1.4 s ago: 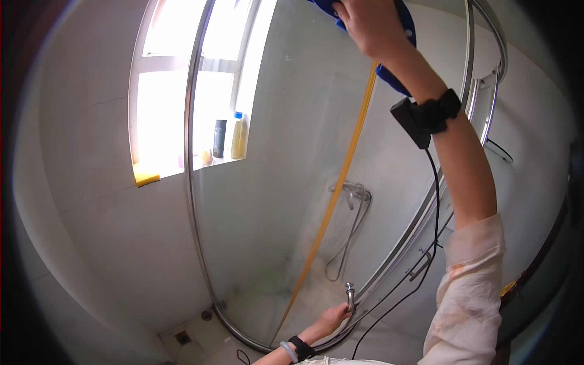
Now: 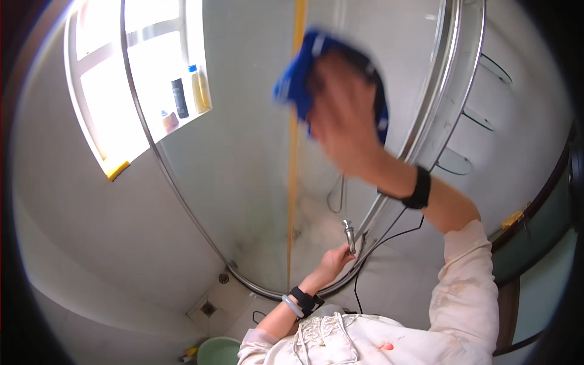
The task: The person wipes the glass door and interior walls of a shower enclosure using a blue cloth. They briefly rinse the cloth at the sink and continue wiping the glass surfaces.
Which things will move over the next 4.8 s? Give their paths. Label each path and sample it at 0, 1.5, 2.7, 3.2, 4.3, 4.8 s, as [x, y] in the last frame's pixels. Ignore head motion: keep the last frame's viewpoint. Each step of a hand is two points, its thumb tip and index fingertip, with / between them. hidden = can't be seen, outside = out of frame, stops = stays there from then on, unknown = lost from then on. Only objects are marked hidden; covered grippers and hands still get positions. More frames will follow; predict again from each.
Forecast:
blue cloth: [315, 73] [391, 159] [445, 235] [429, 255] [401, 140] [364, 157]
curved glass sliding door with yellow edge strip: [342, 187] [312, 160] [341, 184] [340, 175] [360, 164] [360, 164]
left hand: [354, 256]/[351, 252] [372, 251]/[371, 241] [416, 216]/[411, 211] [419, 212]/[411, 206] [357, 264]/[360, 260] [330, 271]/[335, 266]
right hand: [313, 113]/[311, 90] [392, 178]/[390, 172] [448, 235]/[450, 224] [432, 253]/[433, 243] [396, 167]/[382, 151] [342, 168]/[322, 159]

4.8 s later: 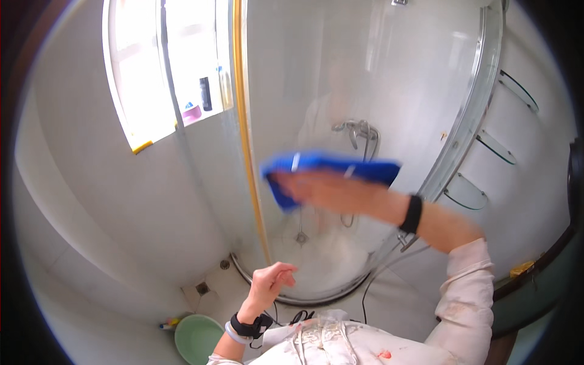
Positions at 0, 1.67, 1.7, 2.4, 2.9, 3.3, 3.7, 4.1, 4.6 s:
blue cloth: [319, 169] [297, 243] [297, 239] [386, 213] [380, 236] [370, 253] [335, 198] [455, 133] [422, 139]
left hand: [281, 273]/[287, 270] [237, 248]/[240, 244] [238, 246]/[240, 241] [267, 235]/[261, 218] [278, 236]/[272, 219] [283, 235]/[275, 218] [288, 237]/[277, 222] [325, 229]/[320, 212] [334, 230]/[330, 211]
right hand: [297, 177]/[274, 167] [292, 255]/[286, 246] [294, 250]/[289, 240] [373, 222]/[390, 214] [376, 235]/[384, 233] [378, 247]/[380, 248] [321, 215]/[327, 195] [438, 145]/[450, 131] [412, 156]/[421, 136]

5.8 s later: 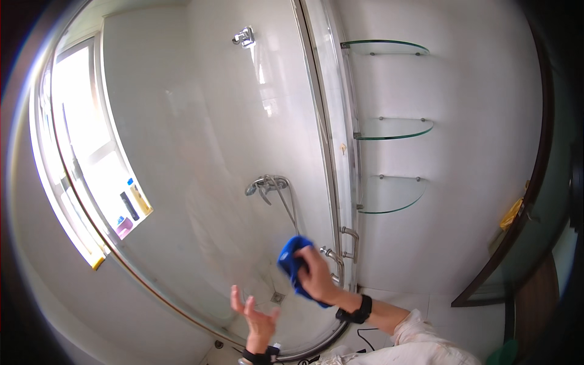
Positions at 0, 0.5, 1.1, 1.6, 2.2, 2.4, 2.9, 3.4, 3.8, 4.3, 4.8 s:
blue cloth: [293, 260] [260, 273] [271, 280] [272, 280] [262, 283] [260, 280] [277, 301] [309, 312] [333, 330] [419, 351] [487, 362]
small thin pale strip of debris: hidden hidden [311, 95] [317, 92] [381, 252] [390, 286] [399, 334] outside outside hidden hidden
left hand: [274, 309]/[242, 296] [262, 288]/[257, 282] [267, 288]/[262, 287] [266, 288]/[262, 291] [254, 286]/[251, 281] [257, 285]/[254, 280] [269, 302]/[265, 295] [303, 310]/[302, 304] [327, 326]/[331, 321] [416, 347]/[420, 342] [485, 359]/[491, 356]
right hand: [301, 268]/[296, 258] [314, 177]/[316, 157] [313, 97]/[316, 95] [319, 86]/[318, 94] [365, 273]/[366, 281] [382, 297]/[381, 302] [407, 331]/[405, 331] [402, 362]/[399, 363] outside unknown

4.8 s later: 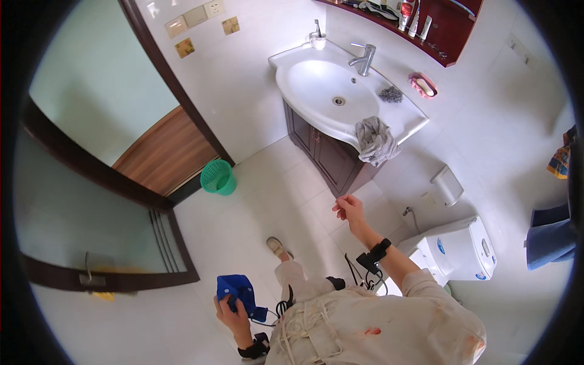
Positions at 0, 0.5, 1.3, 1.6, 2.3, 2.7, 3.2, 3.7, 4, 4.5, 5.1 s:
blue cloth: [237, 293] [204, 197] [217, 131] [224, 119] [241, 106] [273, 112] [308, 242] [313, 350] outside outside outside
small thin pale strip of debris: [335, 202] [317, 131] [345, 107] hidden hidden hidden hidden hidden hidden hidden hidden
left hand: [235, 299]/[230, 295] [200, 202]/[196, 197] [213, 135]/[210, 129] [221, 122]/[218, 117] [236, 107]/[237, 101] [269, 106]/[278, 105] [311, 234]/[323, 239] [326, 344]/[331, 346] outside outside outside
right hand: [338, 199]/[337, 201] [327, 128]/[326, 129] [347, 107]/[347, 108] [346, 117]/[346, 113] [324, 94]/[323, 93] [269, 123]/[280, 115] [288, 251]/[315, 250] outside [341, 364]/outside outside outside

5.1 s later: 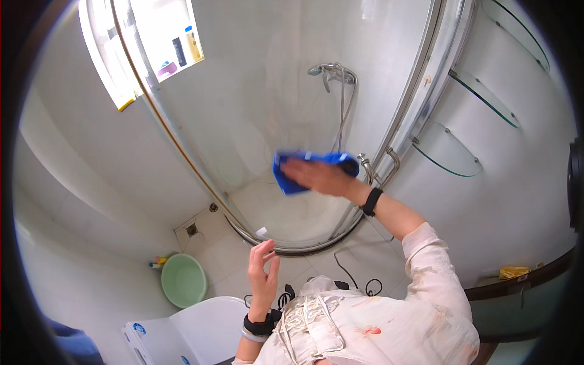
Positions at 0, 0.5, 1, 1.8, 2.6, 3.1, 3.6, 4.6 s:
blue cloth: [306, 167] [316, 112] [407, 12] [264, 78] outside [186, 47] [229, 131] [330, 187]
left hand: [277, 257]/[272, 242] [291, 236]/[291, 223] [280, 225]/[279, 213] [247, 203]/[249, 191] [209, 206]/[209, 197] [197, 211]/[197, 203] [185, 219]/[187, 212] [226, 159]/[231, 144]
right hand: [306, 173]/[290, 161] [325, 129]/[318, 110] [368, 27]/[389, 4] [270, 92]/[248, 76] outside [189, 71]/[171, 53] [231, 152]/[217, 141] [314, 184]/[329, 180]

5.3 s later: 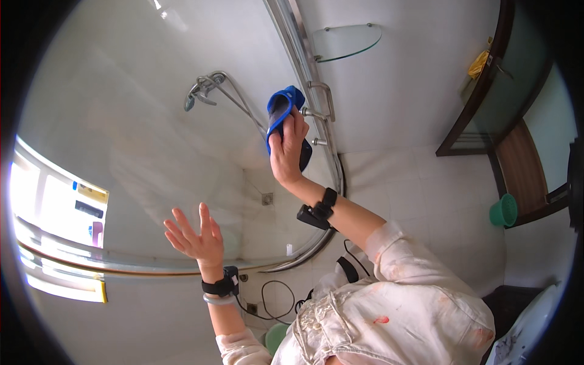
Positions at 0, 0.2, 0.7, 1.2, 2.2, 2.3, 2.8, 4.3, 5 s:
blue cloth: [285, 117] [312, 146] [306, 133] [233, 198] [222, 245] [223, 246] [233, 248] [101, 234] [89, 214]
left hand: [206, 217]/[203, 202] [204, 213]/[201, 197] [210, 215]/[204, 198] [219, 245]/[209, 247] [229, 266]/[204, 272] [228, 257]/[206, 266] [237, 250]/[232, 248] [127, 179]/[120, 194] [143, 160]/[133, 169]
right hand: [276, 132]/[282, 111] [304, 148]/[310, 141] [297, 143]/[301, 130] [238, 218]/[223, 214] [236, 253]/[221, 256] [239, 250]/[223, 254] [245, 246]/[236, 253] [352, 172]/[350, 175] [363, 148]/[359, 150]

